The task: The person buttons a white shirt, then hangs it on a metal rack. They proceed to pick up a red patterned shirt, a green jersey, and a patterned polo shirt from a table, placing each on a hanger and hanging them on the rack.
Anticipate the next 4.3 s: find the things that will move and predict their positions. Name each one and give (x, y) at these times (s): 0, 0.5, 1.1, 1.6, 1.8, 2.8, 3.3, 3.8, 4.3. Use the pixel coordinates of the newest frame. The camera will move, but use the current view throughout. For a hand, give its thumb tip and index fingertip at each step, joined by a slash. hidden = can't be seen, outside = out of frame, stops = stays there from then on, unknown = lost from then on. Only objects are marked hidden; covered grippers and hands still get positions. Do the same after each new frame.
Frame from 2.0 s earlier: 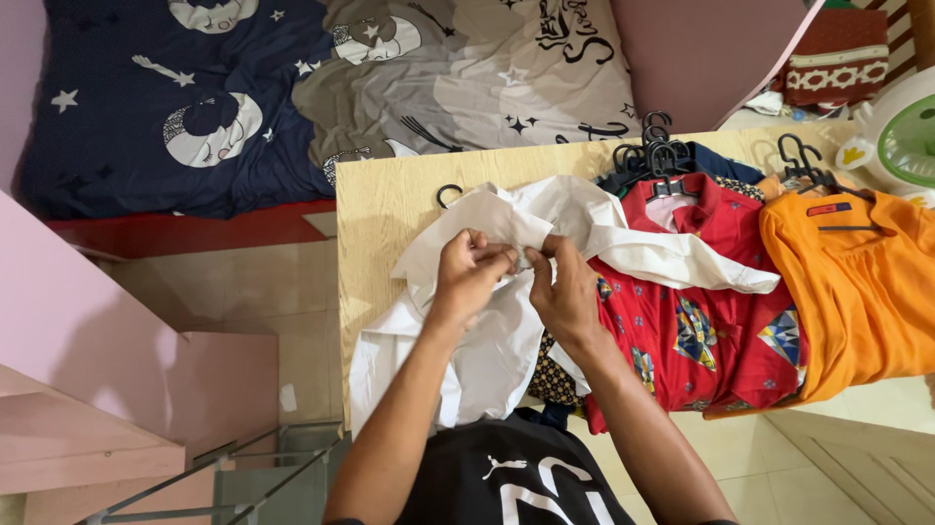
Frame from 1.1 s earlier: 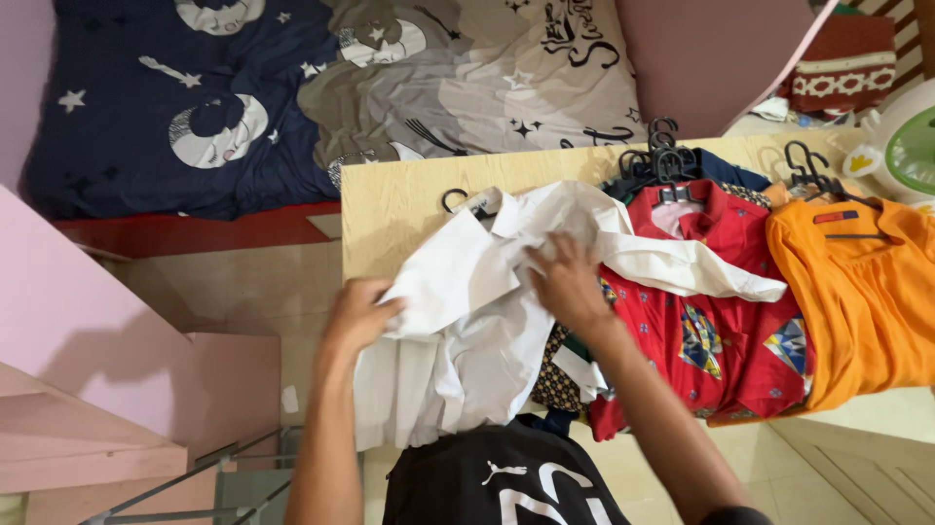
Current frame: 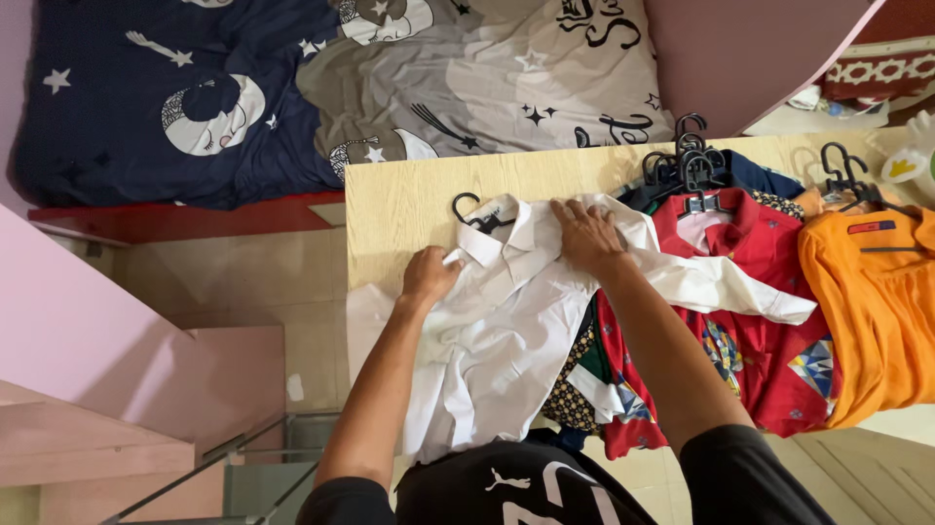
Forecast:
white button-up shirt on a black hanger: (504, 321) (502, 318) (513, 258) (567, 301) (555, 290) (438, 302) (423, 361) (413, 472) outside
left hand: (461, 265)/(445, 264) (462, 263)/(453, 233) (376, 174)/(294, 188) (363, 141)/(312, 73) (397, 141)/(385, 91) (227, 265)/(218, 257) (246, 385)/(218, 392) outside outside
right hand: (564, 249)/(555, 203) (544, 230)/(534, 190) (690, 57)/(675, 53) (863, 80)/(863, 67) (846, 70)/(858, 41) (519, 196)/(539, 123) (457, 221)/(491, 207) (412, 285)/(453, 267) (276, 403)/(439, 337)

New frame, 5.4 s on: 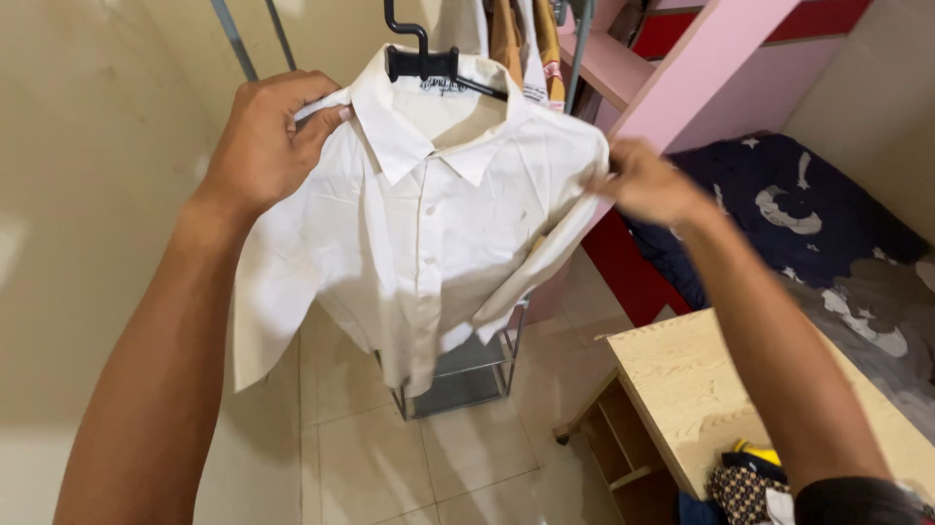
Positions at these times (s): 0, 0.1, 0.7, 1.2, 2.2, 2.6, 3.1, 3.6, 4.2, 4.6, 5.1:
white button-up shirt on a black hanger: (431, 241) (418, 232) (382, 240) (339, 289) (332, 294) (345, 211) (385, 167) (391, 118) (389, 117) (384, 108) (389, 116)
left hand: (344, 109)/(340, 105) (323, 110)/(315, 109) (254, 135)/(253, 135) (232, 207)/(211, 226) (323, 158)/(306, 147) (406, 176)/(350, 109) (427, 88)/(392, 27) (422, 42)/outside (414, 40)/outside (416, 52)/(390, 3) (412, 60)/(394, 13)
right hand: (582, 188)/(573, 169) (568, 200)/(562, 190) (560, 195)/(578, 132) (443, 156)/(454, 157) (317, 140)/(329, 168) (379, 85)/(380, 107) (400, 17)/(413, 37) outside outside outside outside

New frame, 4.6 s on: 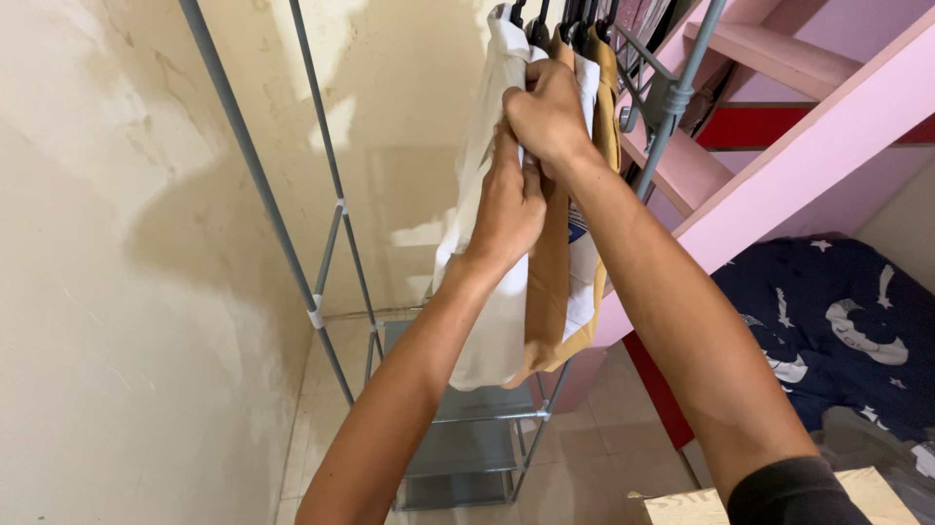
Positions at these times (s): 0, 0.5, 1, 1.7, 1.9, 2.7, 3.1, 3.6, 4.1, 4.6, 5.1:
white button-up shirt on a black hanger: (479, 211) (481, 217) (481, 230) (486, 235) (485, 230) (491, 218) (502, 278) hidden hidden hidden hidden
left hand: (531, 162)/(507, 109) (522, 168)/(507, 117) (513, 156)/(503, 107) (549, 170)/(551, 146) (544, 172)/(555, 158) (533, 298)/(525, 238) (530, 384)/(524, 368) (578, 506)/(563, 494) outside outside outside
right hand: (517, 95)/(509, 91) (519, 99)/(521, 70) (520, 93)/(532, 68) (522, 119)/(531, 50) (525, 116)/(529, 43) (530, 134)/(546, 47) (531, 224)/(546, 149) (783, 381)/(863, 340) outside outside outside

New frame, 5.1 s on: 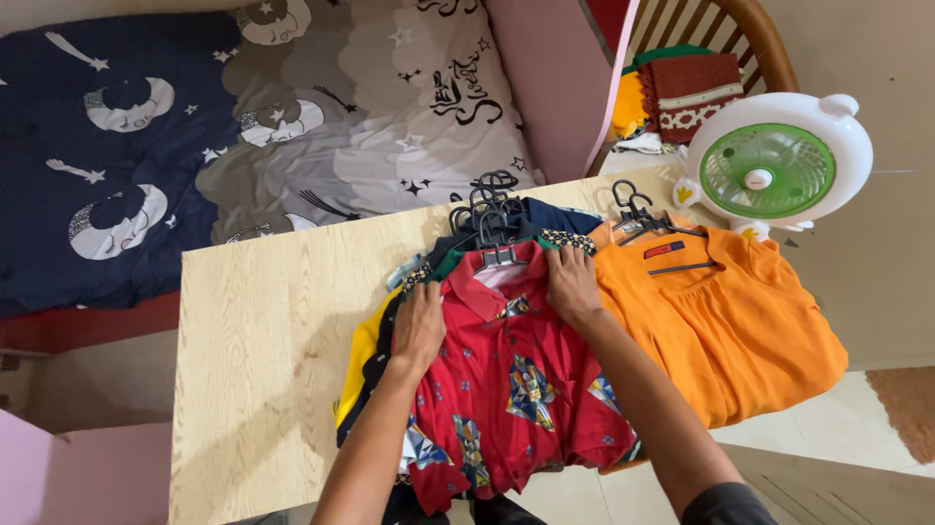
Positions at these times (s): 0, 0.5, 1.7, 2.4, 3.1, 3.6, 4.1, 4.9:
red patterned shirt on a black hanger: (514, 372) (494, 411) outside outside outside hidden hidden hidden
left hand: (440, 297)/(434, 292) (367, 344)/(358, 330) outside unknown
right hand: (552, 274)/(547, 249) (537, 269)/(558, 261) (329, 325)/(339, 309) (9, 374)/(61, 304) outside unknown

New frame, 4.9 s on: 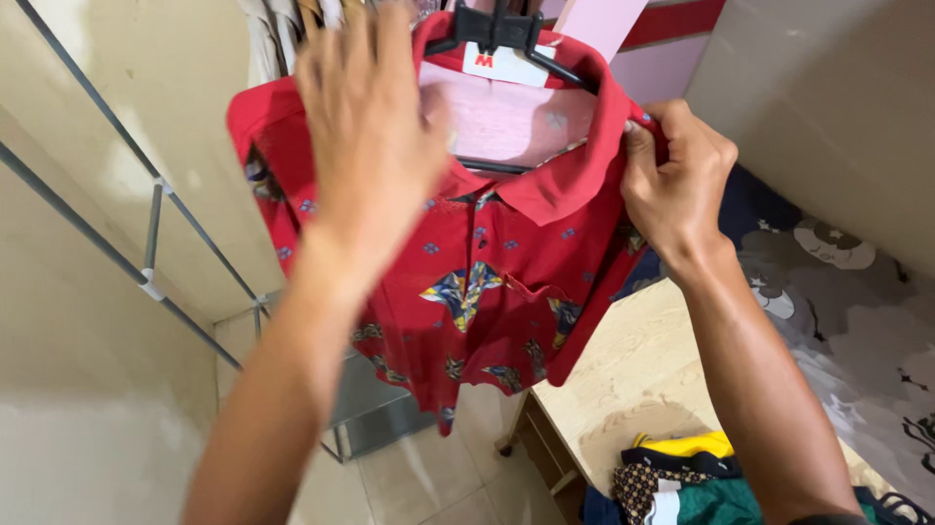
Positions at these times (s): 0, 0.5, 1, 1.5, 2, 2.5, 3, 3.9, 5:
red patterned shirt on a black hanger: (460, 255) (430, 279) (348, 316) (190, 322) (64, 344) (69, 285) (129, 200) (219, 147) (247, 136)
left hand: (443, 80)/(390, 32) (394, 110)/(379, 82) (287, 159)/(258, 127) (93, 205)/(73, 196) outside (79, 211)/(70, 208) (171, 169)/(103, 125) (260, 106)/(237, 85) (271, 98)/(248, 65)
right hand: (633, 129)/(640, 130) (526, 111)/(537, 90) (439, 129)/(471, 140) (229, 163)/(225, 102) (135, 141)/(119, 116) (144, 83)/(167, 58) (174, 92)/(179, 85) (231, 18)/outside (249, 11)/(260, 8)

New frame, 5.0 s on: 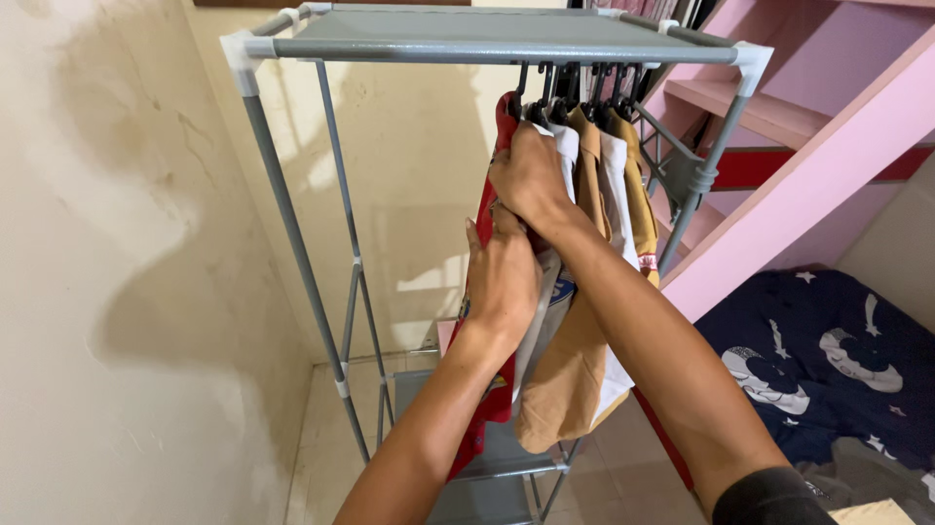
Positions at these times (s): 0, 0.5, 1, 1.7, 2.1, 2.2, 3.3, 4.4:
red patterned shirt on a black hanger: (489, 292) (487, 278) (510, 314) (515, 316) (517, 324) (517, 324) hidden hidden
left hand: (521, 251)/(504, 214) (544, 286)/(499, 252) (565, 413)/(566, 410) (611, 506)/(589, 502) (738, 490)/(695, 427) (770, 472)/(723, 391) outside outside
right hand: (508, 155)/(516, 151) (505, 188)/(536, 121) (526, 203)/(556, 119) (559, 217)/(583, 171) (712, 259)/(786, 197) (756, 274)/(841, 211) outside outside

